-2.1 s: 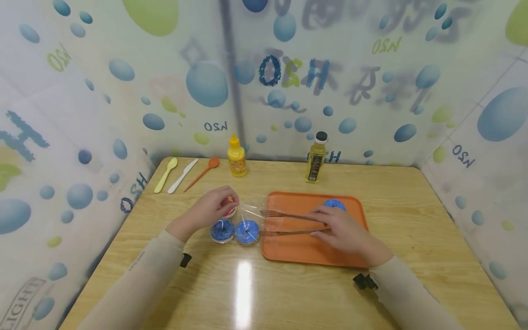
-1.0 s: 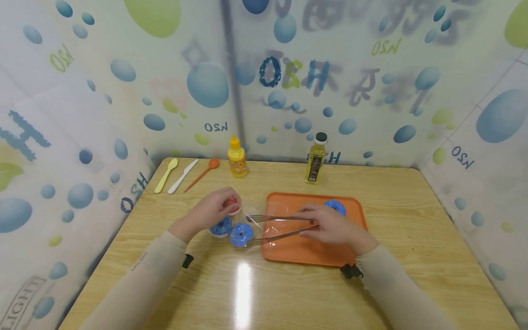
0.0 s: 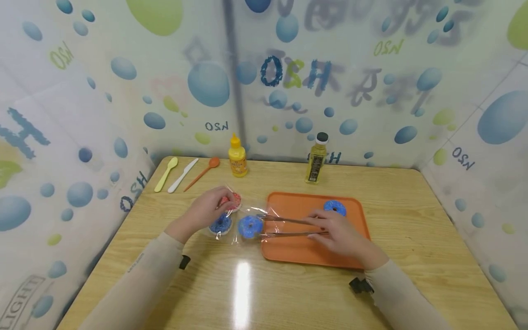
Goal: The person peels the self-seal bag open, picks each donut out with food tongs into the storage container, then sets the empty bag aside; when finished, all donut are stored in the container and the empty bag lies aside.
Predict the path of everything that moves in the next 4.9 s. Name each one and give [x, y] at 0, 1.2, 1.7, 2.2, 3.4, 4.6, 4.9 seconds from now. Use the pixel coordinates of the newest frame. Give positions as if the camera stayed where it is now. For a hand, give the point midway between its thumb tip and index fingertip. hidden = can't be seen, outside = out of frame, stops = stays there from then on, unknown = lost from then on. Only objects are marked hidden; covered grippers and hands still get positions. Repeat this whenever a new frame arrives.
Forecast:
brown food tongs: [290, 227] [337, 220] [336, 217] [338, 216] [289, 224] [294, 231] [295, 222]
light blue sprinkled donut: [250, 226] [297, 209] stops
left hand: [230, 204] [224, 199] [225, 199] [225, 199] [226, 198] stops
right hand: [299, 230] [346, 226] [343, 223] [344, 223] [296, 228] [302, 235] [303, 228]

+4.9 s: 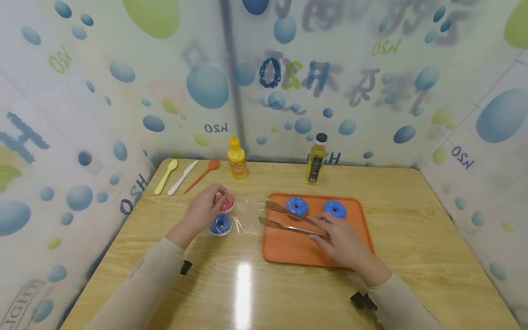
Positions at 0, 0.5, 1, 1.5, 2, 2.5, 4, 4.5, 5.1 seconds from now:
brown food tongs: [295, 223] [304, 226] [288, 223] [273, 222] [262, 223] [257, 224] [312, 232] [344, 235] [380, 241]
blue sprinkled donut with white base: [220, 225] [220, 225] [220, 225] [220, 225] [220, 225] [220, 222] [271, 224] [298, 224] [328, 230]
right hand: [303, 229] [311, 231] [296, 227] [279, 225] [267, 224] [261, 225] [320, 237] [353, 240] [388, 246]

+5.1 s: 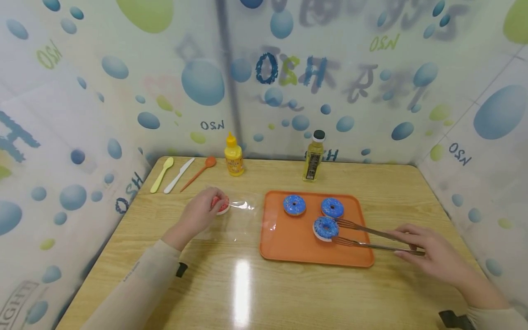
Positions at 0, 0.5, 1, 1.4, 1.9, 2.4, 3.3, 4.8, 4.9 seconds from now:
brown food tongs: [378, 239] [385, 244] [387, 241] [358, 232] [320, 228] [295, 226] [262, 216] [255, 215] [260, 217]
blue sprinkled donut with white base: [326, 228] [334, 234] stops
right hand: [386, 244] [394, 248] [393, 244] [365, 237] [328, 234] [304, 230] [269, 219] [263, 218] [267, 221]

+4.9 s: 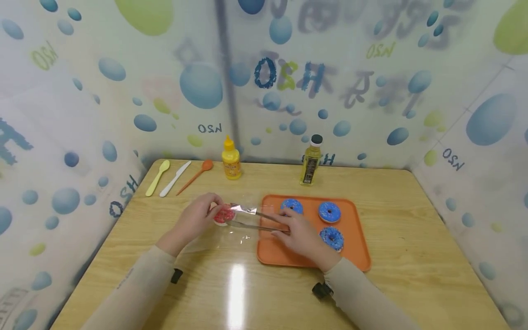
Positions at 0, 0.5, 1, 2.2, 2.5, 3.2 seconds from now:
brown food tongs: [257, 221] [286, 229] [307, 234] [334, 251] [340, 249] [391, 220]
clear self-seal plastic bag: [230, 226] [228, 228] [225, 230] [216, 239] [217, 238] [219, 235]
red sprinkled donut: [224, 215] [245, 219] [266, 223] [289, 240] stops
left hand: [218, 207] [218, 208] [216, 211] [201, 218] stops
right hand: [265, 224] [291, 235] [314, 241] [341, 255] [349, 253] [395, 232]

